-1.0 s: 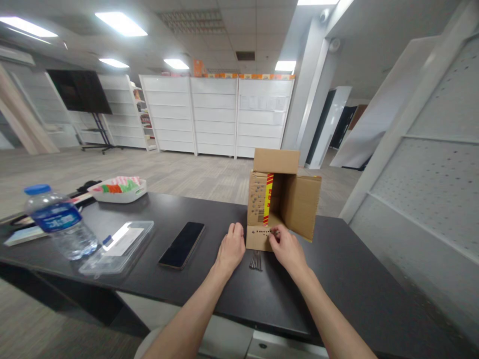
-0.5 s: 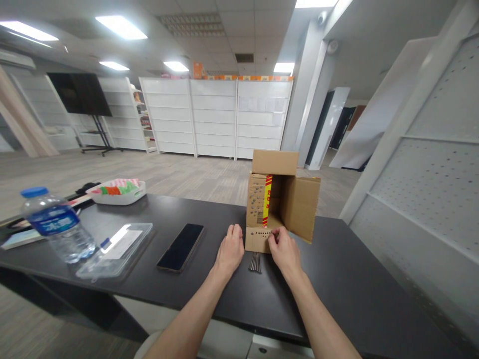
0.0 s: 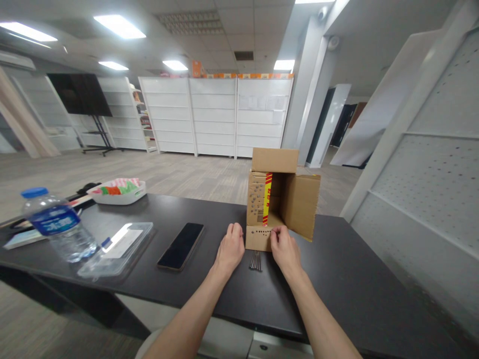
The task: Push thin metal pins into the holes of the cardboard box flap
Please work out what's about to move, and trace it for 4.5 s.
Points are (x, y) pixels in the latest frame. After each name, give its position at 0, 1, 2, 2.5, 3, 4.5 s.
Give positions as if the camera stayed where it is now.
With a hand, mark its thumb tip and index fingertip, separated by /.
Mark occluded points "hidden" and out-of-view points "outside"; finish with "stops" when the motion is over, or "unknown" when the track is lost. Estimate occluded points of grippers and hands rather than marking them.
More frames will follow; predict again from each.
thin metal pin: (272, 231) (272, 232) (274, 234) (272, 253) (263, 266) (261, 262)
right hand: (275, 232)/(273, 234) (274, 235)/(273, 233) (274, 234)/(276, 237) (274, 255)/(273, 258) (269, 275)/(264, 277) (266, 271)/(263, 273)

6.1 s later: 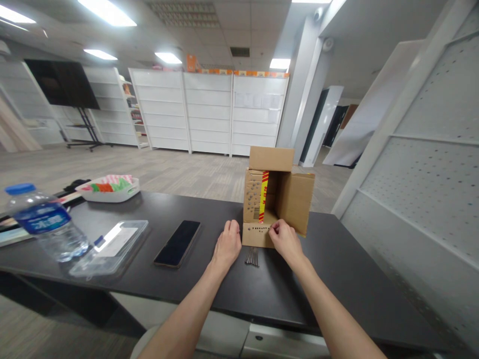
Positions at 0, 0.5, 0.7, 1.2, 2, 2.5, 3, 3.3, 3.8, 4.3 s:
thin metal pin: (270, 228) (268, 227) (270, 227) (260, 260) (258, 260) (258, 259) (259, 258) (259, 258) hidden hidden
left hand: (235, 231)/(240, 232) (236, 231)/(240, 232) (235, 232)/(240, 232) (235, 232)/(240, 233) (235, 231)/(240, 233) (235, 231)/(240, 233) (235, 232)/(238, 235) (231, 238)/(234, 242) (218, 240)/(222, 243) (216, 238)/(220, 241)
right hand: (273, 229)/(273, 231) (274, 227)/(272, 227) (275, 228)/(272, 229) (267, 267)/(262, 269) (263, 269)/(258, 272) (263, 267)/(260, 270) (265, 260)/(264, 263) (264, 259)/(263, 260) (261, 259)/(261, 259) (249, 265)/(246, 253)

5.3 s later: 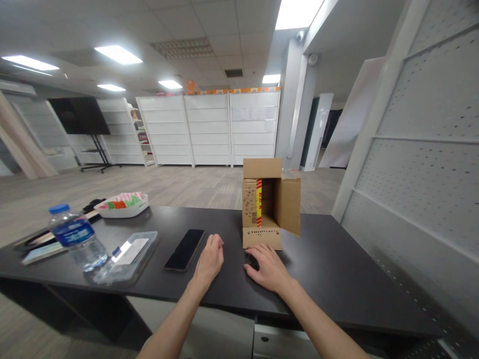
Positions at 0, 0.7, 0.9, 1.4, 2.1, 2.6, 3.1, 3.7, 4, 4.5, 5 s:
thin metal pin: hidden hidden hidden hidden hidden hidden hidden hidden (250, 251) (255, 230) (255, 227)
left hand: (219, 244)/(222, 249) (223, 241)/(227, 244) (227, 233)/(231, 234) (229, 231)/(233, 230) stops
right hand: (247, 266)/(244, 255) (248, 265)/(245, 257) (248, 264)/(246, 257) (247, 265)/(246, 258) (247, 266)/(246, 257) (247, 265)/(246, 260) (249, 264)/(247, 260) (250, 261)/(247, 259) (251, 255)/(248, 255) (258, 231)/(254, 234) (258, 227)/(254, 229)

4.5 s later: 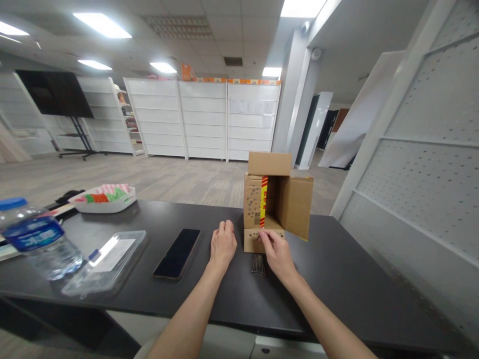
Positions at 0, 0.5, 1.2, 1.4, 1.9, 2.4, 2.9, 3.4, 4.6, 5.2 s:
thin metal pin: hidden hidden hidden hidden hidden hidden hidden hidden (260, 252) (262, 231)
right hand: (262, 234)/(257, 236) (262, 229)/(257, 230) (256, 234)/(252, 235) (256, 234)/(252, 236) (258, 236)/(255, 238) (254, 269)/(252, 263) (254, 272)/(251, 264) (253, 272)/(252, 265) (261, 253)/(257, 255) (265, 231)/(260, 232)

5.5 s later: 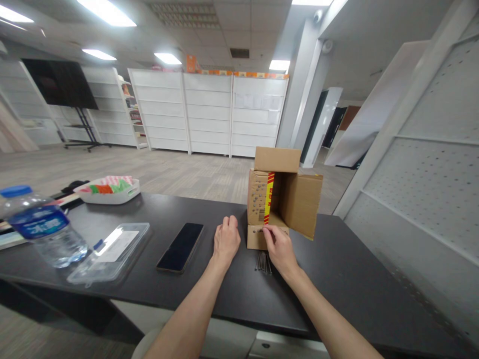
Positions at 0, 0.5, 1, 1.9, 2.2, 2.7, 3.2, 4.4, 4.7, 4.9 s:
thin metal pin: hidden hidden hidden hidden hidden hidden (264, 248) (262, 231) stops
right hand: (266, 230)/(261, 231) (263, 231)/(261, 233) (264, 245)/(260, 246) (257, 267)/(256, 260) (257, 268)/(256, 259) (258, 264)/(257, 261) (266, 249)/(262, 253) (266, 233)/(262, 234) (267, 237)/(263, 239) (262, 248)/(259, 249)

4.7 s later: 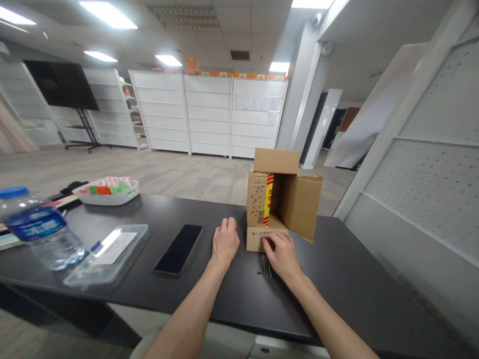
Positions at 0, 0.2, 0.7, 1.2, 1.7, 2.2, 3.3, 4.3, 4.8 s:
thin metal pin: hidden hidden hidden hidden hidden (259, 260) (266, 230) stops
right hand: (266, 238)/(262, 240) (262, 250)/(258, 251) (259, 272)/(256, 261) (260, 273)/(256, 263) (260, 269)/(256, 262) (261, 262)/(258, 262) (271, 230)/(266, 230) (268, 236)/(264, 236) (265, 256)/(262, 254)

